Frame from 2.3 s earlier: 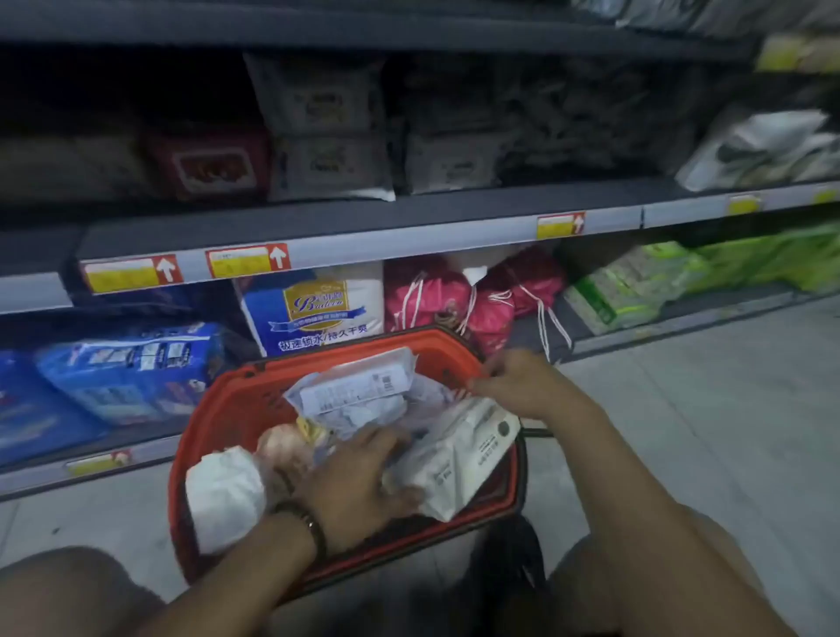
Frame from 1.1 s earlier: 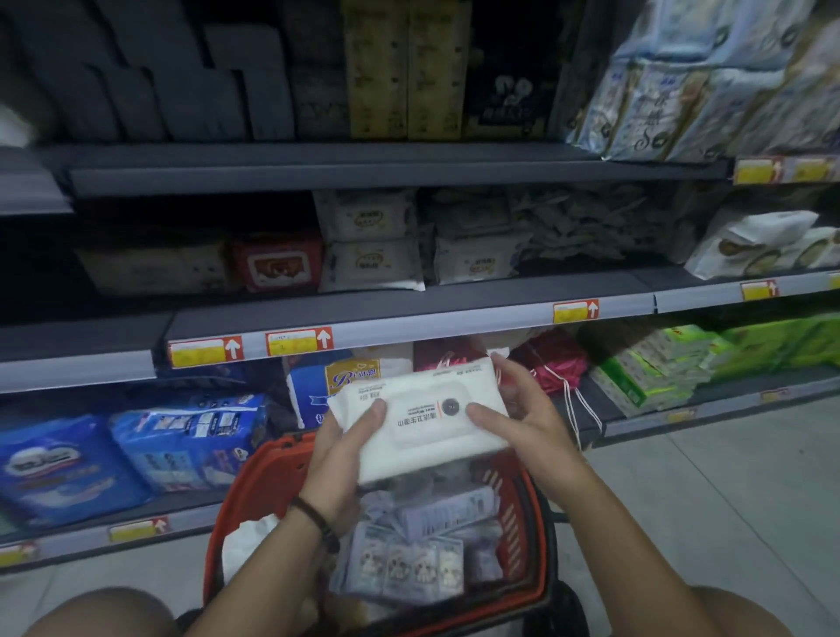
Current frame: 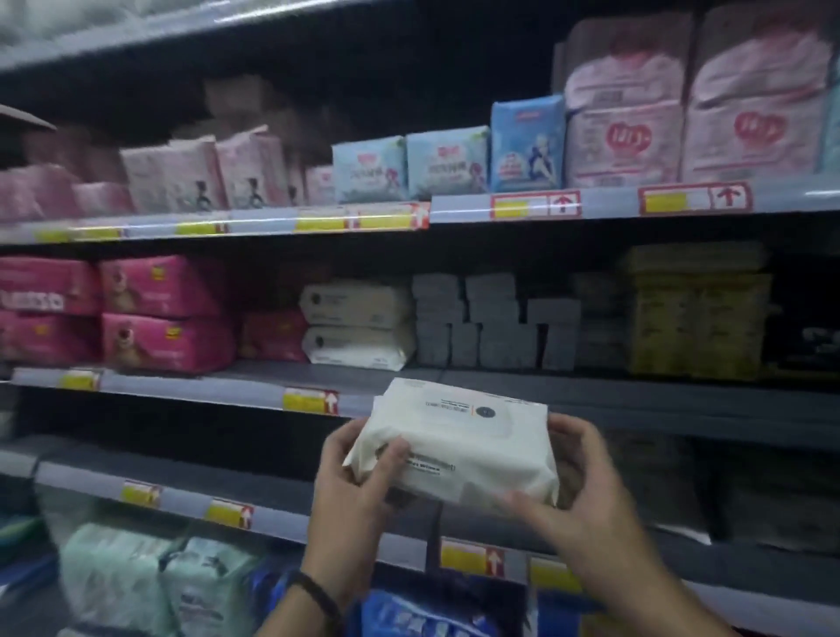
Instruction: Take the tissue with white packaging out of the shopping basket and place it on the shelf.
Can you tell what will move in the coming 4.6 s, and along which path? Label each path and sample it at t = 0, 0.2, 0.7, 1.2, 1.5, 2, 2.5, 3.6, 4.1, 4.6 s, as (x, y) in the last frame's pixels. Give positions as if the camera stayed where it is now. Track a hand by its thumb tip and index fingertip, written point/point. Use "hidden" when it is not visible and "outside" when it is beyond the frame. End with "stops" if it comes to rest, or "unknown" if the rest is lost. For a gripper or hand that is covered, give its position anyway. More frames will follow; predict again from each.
white wet wipes pack: (457, 444) (382, 367) (345, 354) stops
white wet wipes pack: hidden hidden hidden hidden hidden outside outside outside (520, 620) (367, 357)
left hand: (410, 444)/(380, 423) (325, 349)/(315, 348) (306, 339)/(303, 322) (325, 352)/(297, 324) (449, 550)/(450, 536) outside outside outside outside/(501, 607) (326, 377)/(308, 353)
right hand: (488, 504)/(528, 424) (387, 408)/(436, 329) (322, 375)/(380, 336) (344, 375)/(400, 323) (475, 517)/(483, 488) outside outside outside outside/(605, 602) (395, 403)/(439, 311)

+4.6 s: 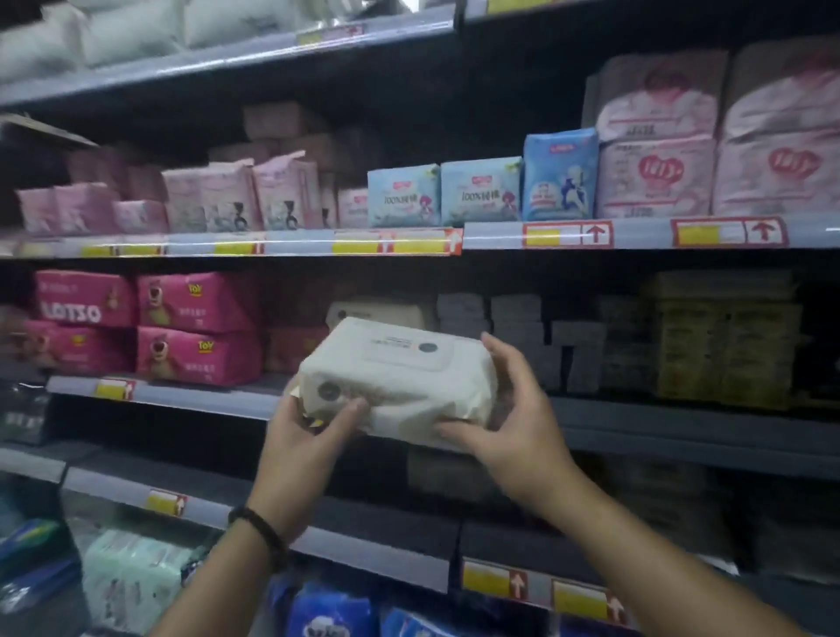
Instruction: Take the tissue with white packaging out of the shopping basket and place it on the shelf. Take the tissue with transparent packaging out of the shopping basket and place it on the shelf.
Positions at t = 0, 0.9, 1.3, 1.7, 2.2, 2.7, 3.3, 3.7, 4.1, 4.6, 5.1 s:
white wet wipes pack: (398, 378) (340, 335) (357, 321) stops
pair of transparent tissue packs: outside outside outside outside outside outside outside outside (663, 512) (497, 360) (483, 374)
left hand: (367, 402)/(346, 376) (320, 344)/(304, 343) (401, 454)/(378, 434) outside outside outside outside outside/(657, 620) (588, 528)/(575, 482) (492, 375)/(457, 355) (491, 401)/(452, 357)
right hand: (434, 429)/(475, 339) (382, 333)/(384, 313) (518, 481)/(516, 482) outside outside outside outside outside (695, 559)/(718, 486) (515, 370)/(533, 344) (509, 384)/(525, 344)

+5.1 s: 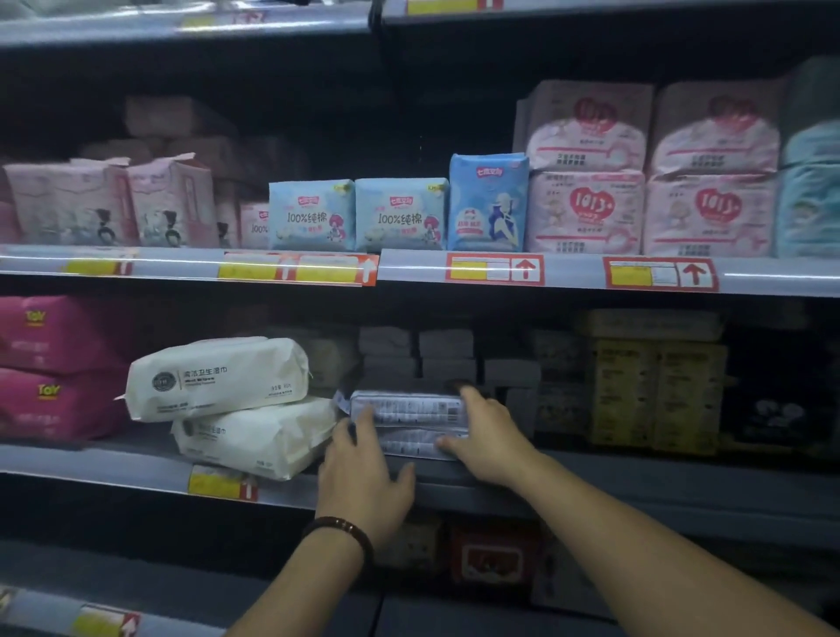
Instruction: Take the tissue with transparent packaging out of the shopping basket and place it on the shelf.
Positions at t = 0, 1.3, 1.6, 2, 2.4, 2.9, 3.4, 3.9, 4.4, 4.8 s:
pair of transparent tissue packs: hidden outside outside outside outside outside outside (443, 407) (404, 366) (398, 377)
left hand: (412, 459)/(368, 405) outside outside outside outside outside outside (426, 457)/(388, 374) (379, 384)/(356, 354) (455, 506)/(434, 426)
right hand: (435, 436)/(455, 387) outside outside outside outside outside outside (471, 446)/(507, 371) (411, 372)/(446, 357) (502, 502)/(508, 448)

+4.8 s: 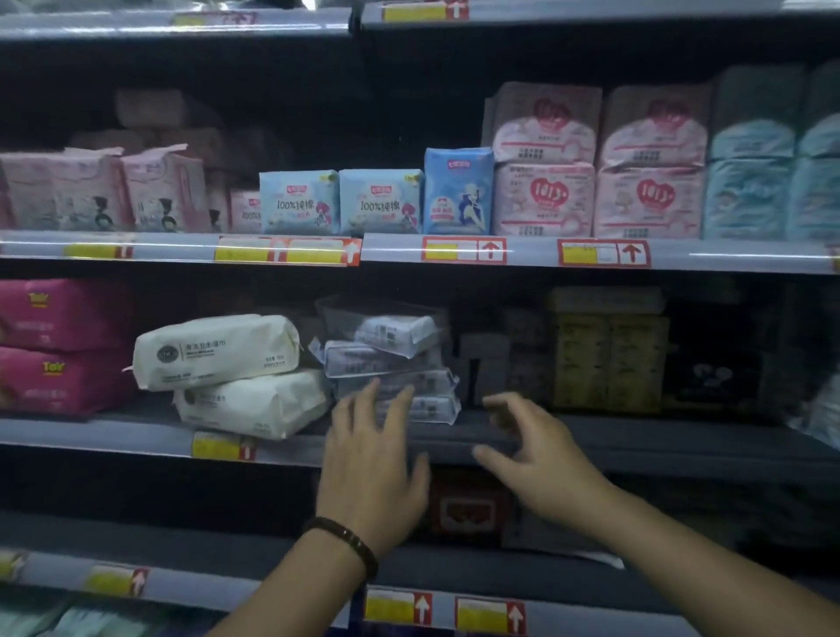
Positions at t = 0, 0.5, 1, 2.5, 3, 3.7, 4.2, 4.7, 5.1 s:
pair of transparent tissue packs: outside outside outside outside outside outside (558, 416) (521, 391) (520, 397)
left hand: (429, 449)/(412, 385) outside outside outside outside outside (538, 459)/(516, 425) (500, 404)/(487, 362) (496, 409)/(486, 374)
right hand: (469, 445)/(475, 403) outside outside outside outside outside (586, 448)/(608, 417) (536, 404)/(556, 390) (548, 375)/(571, 378)

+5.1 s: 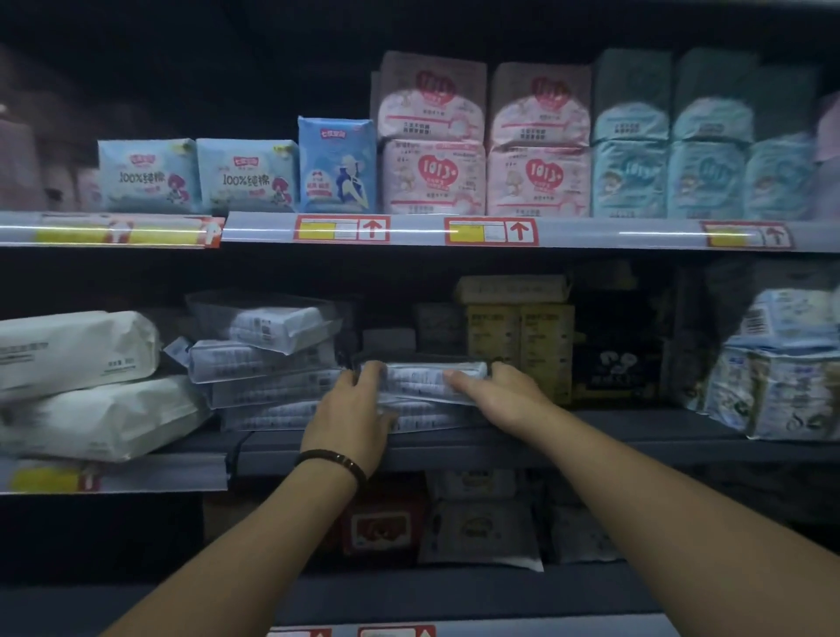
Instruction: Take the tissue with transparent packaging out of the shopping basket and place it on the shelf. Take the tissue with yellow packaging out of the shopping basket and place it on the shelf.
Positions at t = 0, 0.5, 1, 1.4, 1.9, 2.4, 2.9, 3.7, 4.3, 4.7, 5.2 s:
single transparent tissue pack: outside outside outside outside outside (476, 600) (410, 339) (419, 351) stops
left hand: (392, 408)/(382, 369) outside outside outside outside outside/(406, 554) (387, 348)/(380, 325) (462, 502)/(453, 422) outside outside outside
right hand: (443, 365)/(476, 370) outside outside outside outside outside/(555, 591) (458, 316)/(472, 298) (523, 514)/(521, 505) outside outside outside

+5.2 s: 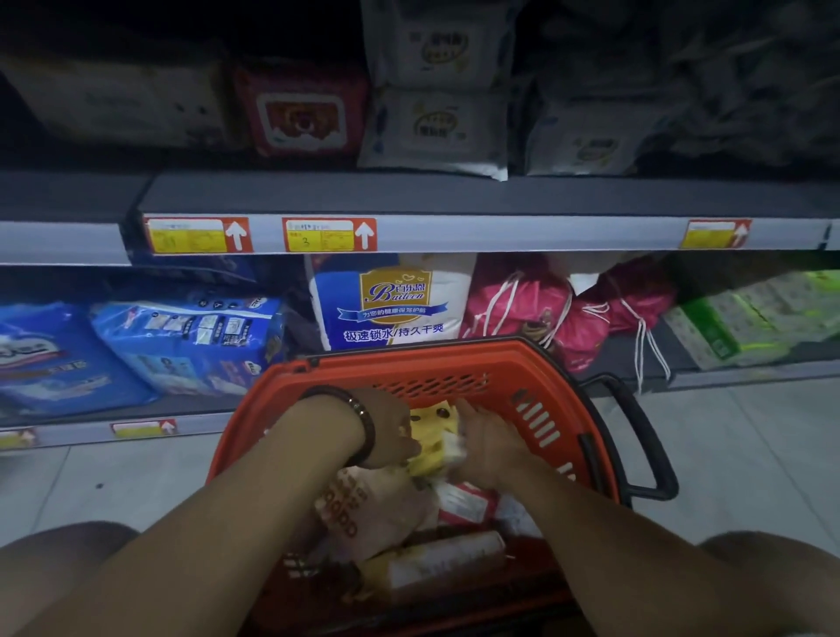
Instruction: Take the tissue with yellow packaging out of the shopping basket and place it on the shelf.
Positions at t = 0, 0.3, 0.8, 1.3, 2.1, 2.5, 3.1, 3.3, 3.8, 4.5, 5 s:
pair of yellow tissue packs: (436, 437) (487, 425) (502, 406) (435, 346) (513, 199) outside outside outside outside hidden hidden
single yellow tissue pack: (402, 471) (402, 471) (402, 471) (402, 471) (402, 471) (402, 471) (402, 471) (402, 471) (402, 471) (372, 445) (350, 437)
left hand: (425, 440)/(409, 421) (423, 448)/(410, 384) (483, 377)/(461, 350) (426, 307)/(381, 293) (468, 182)/(445, 195) outside outside outside (405, 367)/(411, 360) (352, 425)/(346, 418) (387, 396)/(367, 393)
right hand: (444, 478)/(453, 411) (472, 430)/(459, 390) (485, 338)/(466, 362) (457, 417)/(486, 329) (515, 317)/(644, 172) outside outside outside (502, 344)/(497, 337) (371, 474)/(398, 422) (363, 449)/(358, 412)

